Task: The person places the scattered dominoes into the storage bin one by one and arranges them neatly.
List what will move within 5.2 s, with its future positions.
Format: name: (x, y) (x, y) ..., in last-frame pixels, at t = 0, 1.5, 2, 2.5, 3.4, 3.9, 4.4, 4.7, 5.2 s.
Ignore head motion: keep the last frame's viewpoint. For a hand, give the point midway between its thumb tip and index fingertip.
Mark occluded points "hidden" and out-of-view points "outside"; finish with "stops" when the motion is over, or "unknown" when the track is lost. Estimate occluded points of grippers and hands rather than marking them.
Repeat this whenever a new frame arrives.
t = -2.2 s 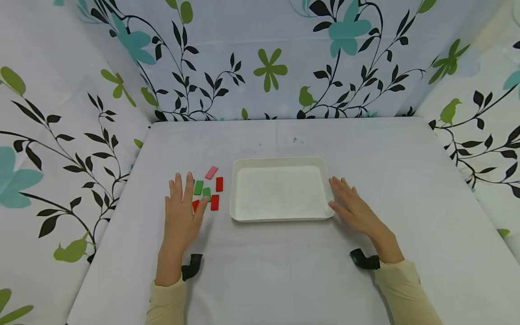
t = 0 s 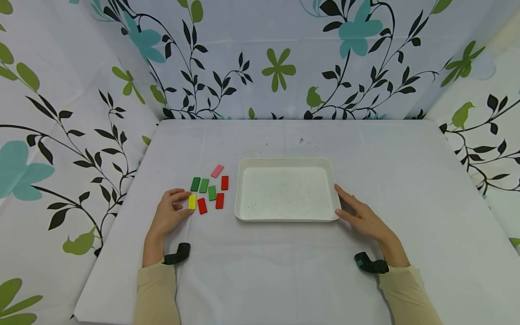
yellow domino: (193, 201) (190, 199) (190, 197) (213, 183) (307, 179) (323, 183) (325, 187) stops
left hand: (188, 201) (187, 199) (186, 196) (210, 183) (302, 180) (317, 184) (318, 186) stops

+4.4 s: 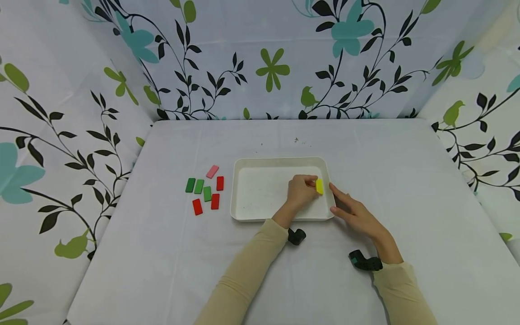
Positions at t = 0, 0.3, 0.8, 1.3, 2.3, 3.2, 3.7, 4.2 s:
left hand: (313, 185) (315, 186) (314, 187) (310, 180) (186, 179) (187, 201) (191, 205) (193, 207)

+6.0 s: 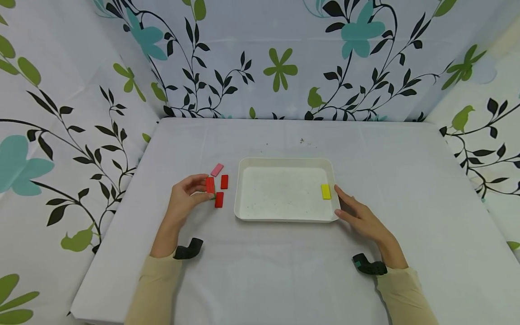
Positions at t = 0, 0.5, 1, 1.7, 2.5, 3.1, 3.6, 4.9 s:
red domino: (210, 185) (249, 177) (290, 177) (312, 183) (318, 188) stops
left hand: (207, 184) (246, 177) (286, 176) (309, 183) (313, 188) (313, 189) (312, 190) (305, 176)

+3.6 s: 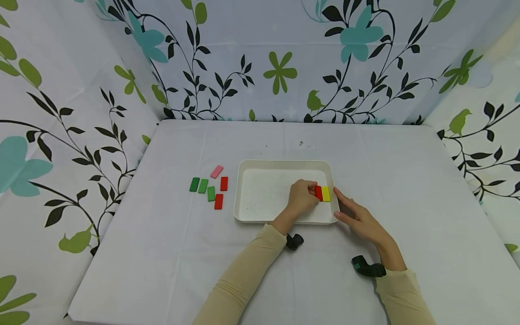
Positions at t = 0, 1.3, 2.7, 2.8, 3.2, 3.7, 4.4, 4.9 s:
left hand: (312, 192) (304, 178) (189, 178) (191, 180) (192, 183) (193, 184) (193, 183) (190, 179)

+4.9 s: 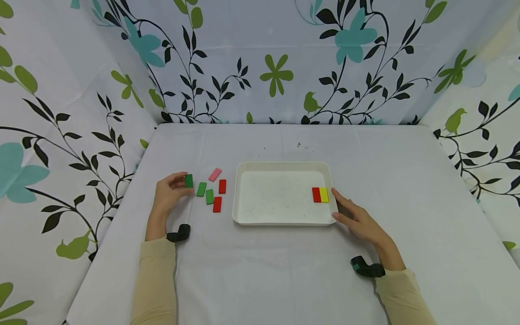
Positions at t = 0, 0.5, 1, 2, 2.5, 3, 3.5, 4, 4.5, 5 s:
dark green domino: (188, 181) (199, 174) (233, 169) (293, 181) (304, 184) (307, 187) (308, 192) stops
left hand: (188, 182) (198, 173) (232, 169) (288, 181) (299, 184) (301, 188) stops

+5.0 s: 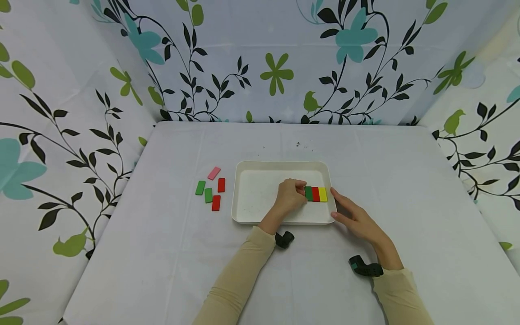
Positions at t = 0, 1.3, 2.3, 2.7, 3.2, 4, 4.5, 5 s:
light green domino: (200, 188) (200, 188) (200, 188) (200, 188) (200, 188) (196, 183) (195, 180) (199, 172)
left hand: (301, 192) (198, 157) (197, 185) (197, 187) (197, 188) (192, 183) (192, 180) (196, 171)

